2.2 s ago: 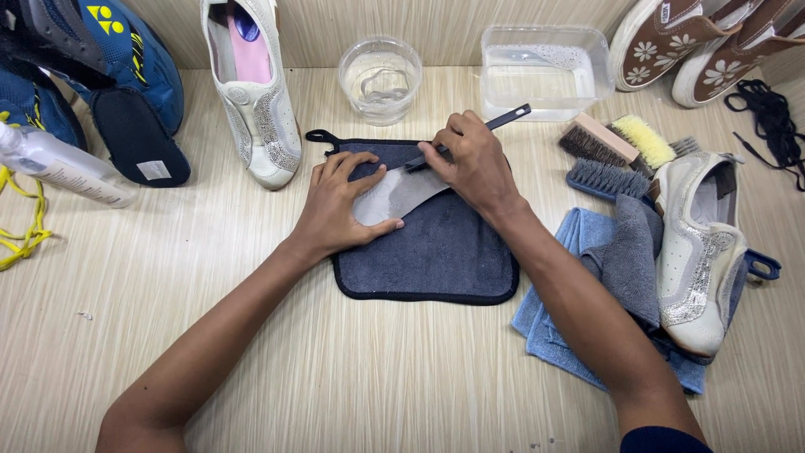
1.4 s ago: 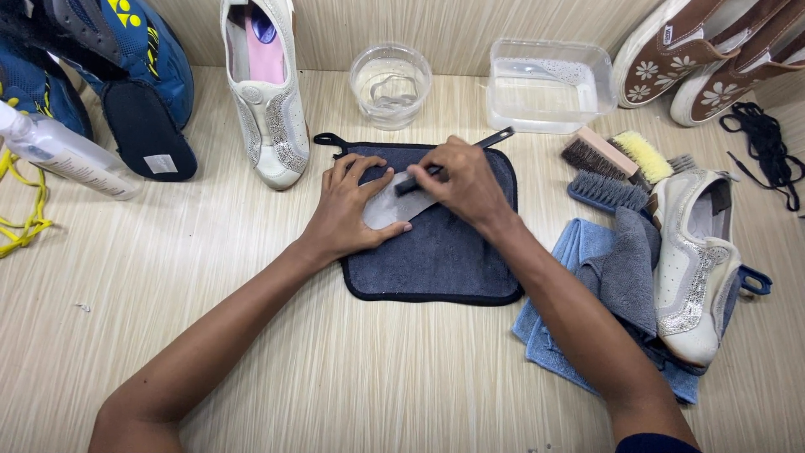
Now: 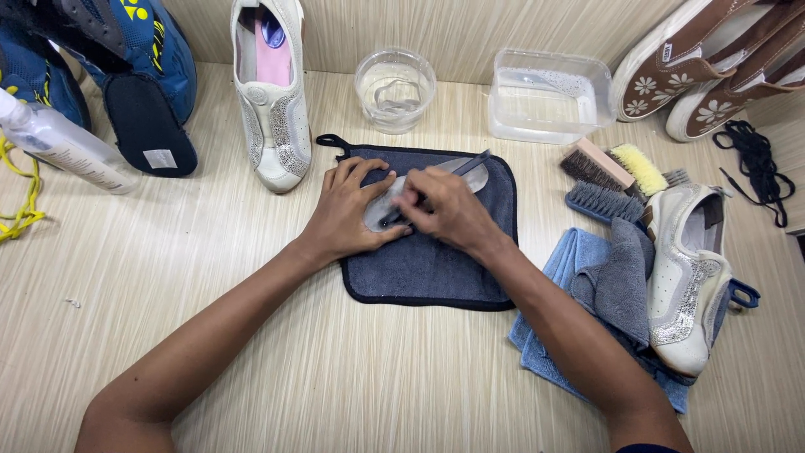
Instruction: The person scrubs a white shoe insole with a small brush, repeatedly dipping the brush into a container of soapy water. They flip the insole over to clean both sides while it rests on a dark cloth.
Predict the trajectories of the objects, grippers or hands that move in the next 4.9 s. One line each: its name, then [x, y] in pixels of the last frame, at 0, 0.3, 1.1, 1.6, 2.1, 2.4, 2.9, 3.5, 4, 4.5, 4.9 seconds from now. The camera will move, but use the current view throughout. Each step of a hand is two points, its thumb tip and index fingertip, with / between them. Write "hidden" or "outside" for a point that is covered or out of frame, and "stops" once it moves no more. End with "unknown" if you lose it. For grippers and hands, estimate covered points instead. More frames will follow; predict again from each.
grey-white shoe insole: [395, 201] [396, 204] [406, 200] [396, 202] [396, 202] [396, 202] [421, 198] [408, 197] [422, 193] stops
small black brush: [439, 187] [442, 178] [473, 153] [473, 160] [472, 160] [471, 160] [489, 154] [467, 168] [508, 151] [524, 152] [542, 155]
white sequined sneaker with pink lining: [272, 97] [272, 97] [272, 97] [272, 97] [251, 47] [272, 26] [280, 60] stops
left hand: [407, 234]/[396, 178] [409, 232]/[395, 177] [410, 231]/[396, 176] [372, 148]/[335, 93] [284, 58]/[253, 75] [309, 28]/[283, 43] [424, 244]/[422, 180] [412, 221]/[397, 178] stops
right hand: [397, 200]/[410, 203] [398, 187]/[416, 189] [432, 152]/[453, 163] [429, 159]/[454, 180] [429, 160]/[454, 180] [429, 160]/[453, 180] [446, 154]/[468, 179] [428, 174]/[447, 199] [465, 152]/[490, 177] [480, 156]/[501, 179] [504, 159]/[520, 178]

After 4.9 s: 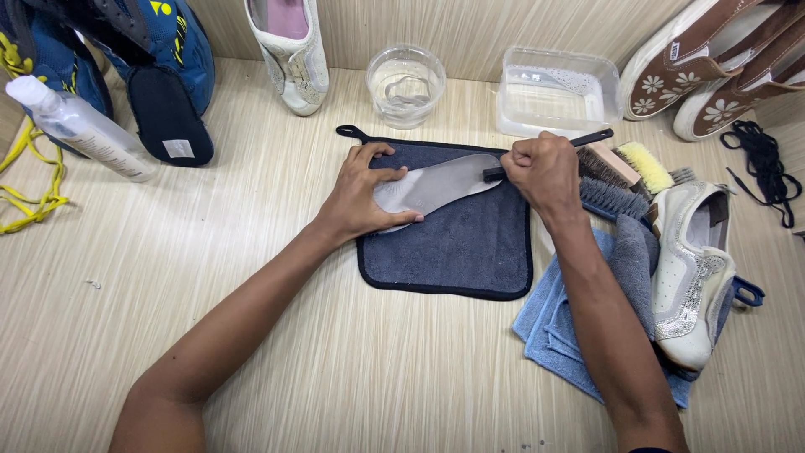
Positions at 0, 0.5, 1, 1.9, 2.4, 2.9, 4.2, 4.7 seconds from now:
small black brush: [548, 152] [604, 105] [608, 100] [508, 168] [546, 148] [495, 170] [499, 161] [479, 171]
dark cloth with black trim: [444, 220] [444, 220] [444, 220] [444, 220] [444, 220] [444, 220] [457, 217] [463, 219]
left hand: [418, 220]/[406, 173] [422, 223]/[408, 174] [424, 223]/[408, 174] [423, 217]/[405, 174] [425, 216]/[406, 175] [430, 221]/[415, 174] [435, 229]/[428, 170] [434, 230]/[425, 171]
right hand: [511, 156]/[527, 174] [580, 94]/[570, 81] [572, 88]/[570, 84] [475, 179]/[495, 196] [515, 148]/[527, 167] [467, 173]/[472, 195] [472, 160]/[477, 183] [443, 174]/[452, 197]

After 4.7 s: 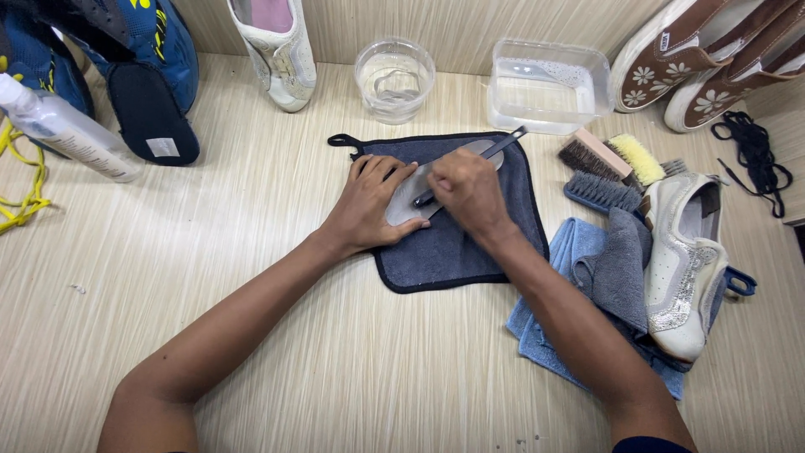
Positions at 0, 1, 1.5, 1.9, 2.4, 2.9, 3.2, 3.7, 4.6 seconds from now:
grey-white shoe insole: [418, 191] [426, 193] [426, 193] [434, 190] stops
small black brush: [472, 165] [490, 151] [488, 167] [510, 161] [522, 163] [538, 147] [537, 147] [516, 162] [514, 168]
left hand: [427, 226]/[418, 166] [430, 227]/[420, 167] [429, 228]/[422, 169] [424, 230]/[417, 170] [410, 236]/[413, 171] [417, 236]/[415, 175] stops
right hand: [435, 169]/[445, 192] [463, 154]/[465, 176] [454, 166]/[460, 189] [482, 161]/[492, 178] [488, 161]/[491, 184] [506, 145]/[512, 162] [507, 145]/[507, 168] [488, 162]/[495, 184] [484, 169]/[497, 187]

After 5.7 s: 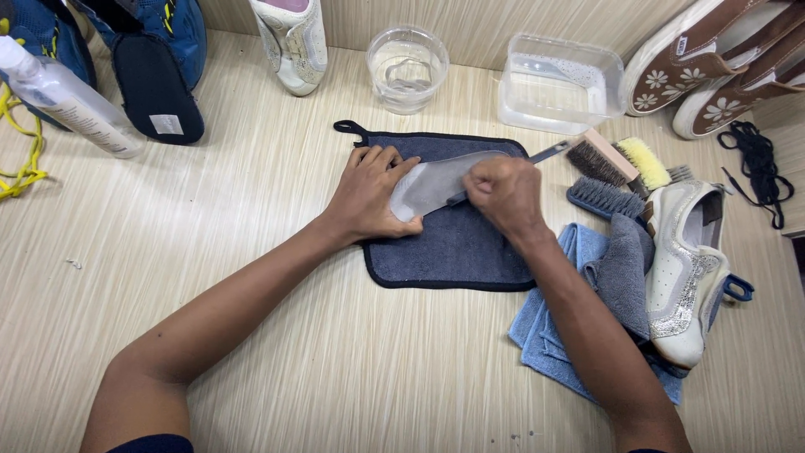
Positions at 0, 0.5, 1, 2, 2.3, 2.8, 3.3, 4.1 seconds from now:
grey-white shoe insole: [439, 185] [448, 193] [456, 189] [446, 176] [431, 181] [427, 197] [423, 205] [439, 188]
small black brush: [511, 171] [544, 143] [591, 101] [609, 101] [549, 115] [486, 145] [477, 157] [511, 140]
dark cloth with black trim: [450, 214] [450, 214] [450, 214] [450, 214] [452, 225] [459, 228] stops
left hand: [427, 226]/[418, 162] [426, 237]/[429, 174] [437, 233]/[433, 162] [408, 175]/[423, 150] [401, 182]/[410, 164] [406, 190]/[414, 173] [407, 191]/[415, 172] [405, 191]/[415, 153]
right hand: [477, 173]/[487, 196] [512, 139]/[513, 160] [578, 80]/[580, 74] [591, 88]/[576, 80] [510, 101]/[518, 109] [447, 149]/[470, 152] [433, 165]/[454, 175] [472, 139]/[493, 152]

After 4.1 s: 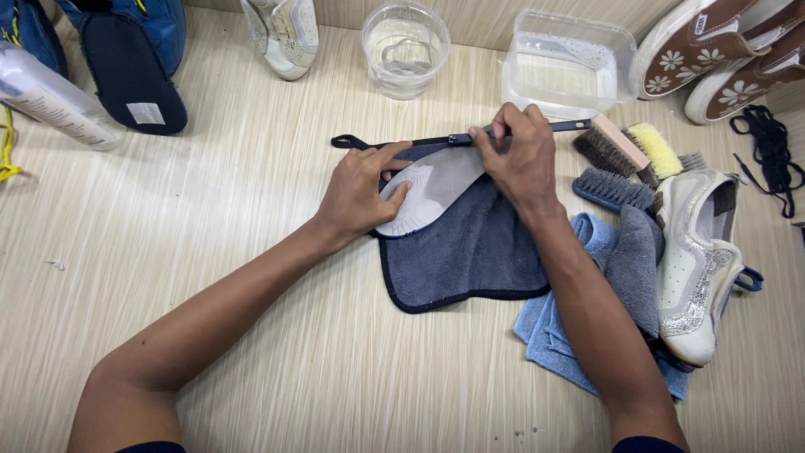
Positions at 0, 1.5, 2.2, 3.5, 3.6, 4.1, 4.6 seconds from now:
small black brush: [516, 131] [541, 128] [546, 129] [551, 130] [506, 147] [548, 130] [542, 130]
left hand: [404, 186]/[413, 145] [401, 181]/[414, 160] stops
right hand: [474, 129]/[497, 143] [493, 124]/[517, 147] [498, 122]/[526, 146] [504, 124]/[520, 155] [457, 148]/[481, 177] [497, 128]/[522, 158] [495, 129]/[519, 156]

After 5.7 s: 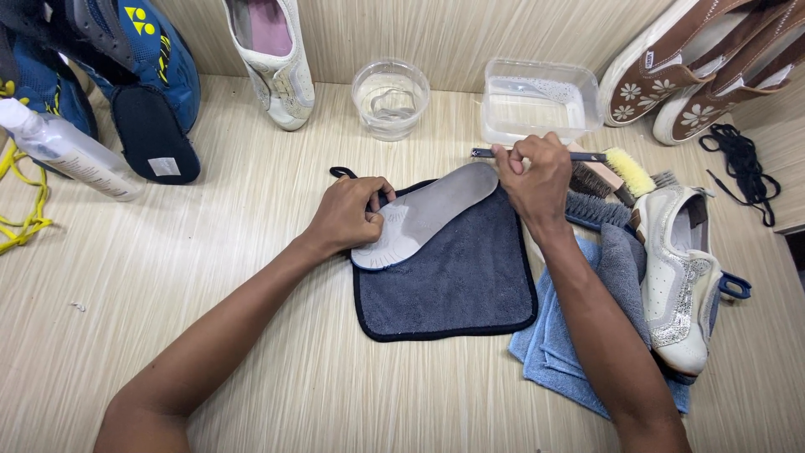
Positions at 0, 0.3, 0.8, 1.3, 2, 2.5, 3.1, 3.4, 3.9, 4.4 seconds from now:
grey-white shoe insole: [428, 214] [426, 215] [425, 200] [442, 169] [428, 170] [426, 183] [433, 165] [429, 159] stops
small black brush: [540, 155] [543, 155] [517, 157] [543, 142] [584, 119] [589, 112] [581, 105] [593, 101] [466, 175] [474, 168]
left hand: [368, 221]/[389, 205] [368, 221]/[390, 204] [367, 200]/[384, 182] [376, 184]/[367, 135] [368, 172]/[362, 157] [377, 202]/[395, 170] [411, 225]/[413, 173] [415, 229]/[402, 169] [411, 220]/[397, 169] [407, 227]/[397, 171]
right hand: [499, 145]/[514, 176] [501, 149]/[521, 180] [470, 159]/[482, 145] [517, 142]/[507, 155] [591, 116]/[568, 107] [581, 115]/[561, 96] [572, 101]/[570, 89] [581, 94]/[581, 85] [430, 190]/[455, 187] [432, 177]/[453, 180]

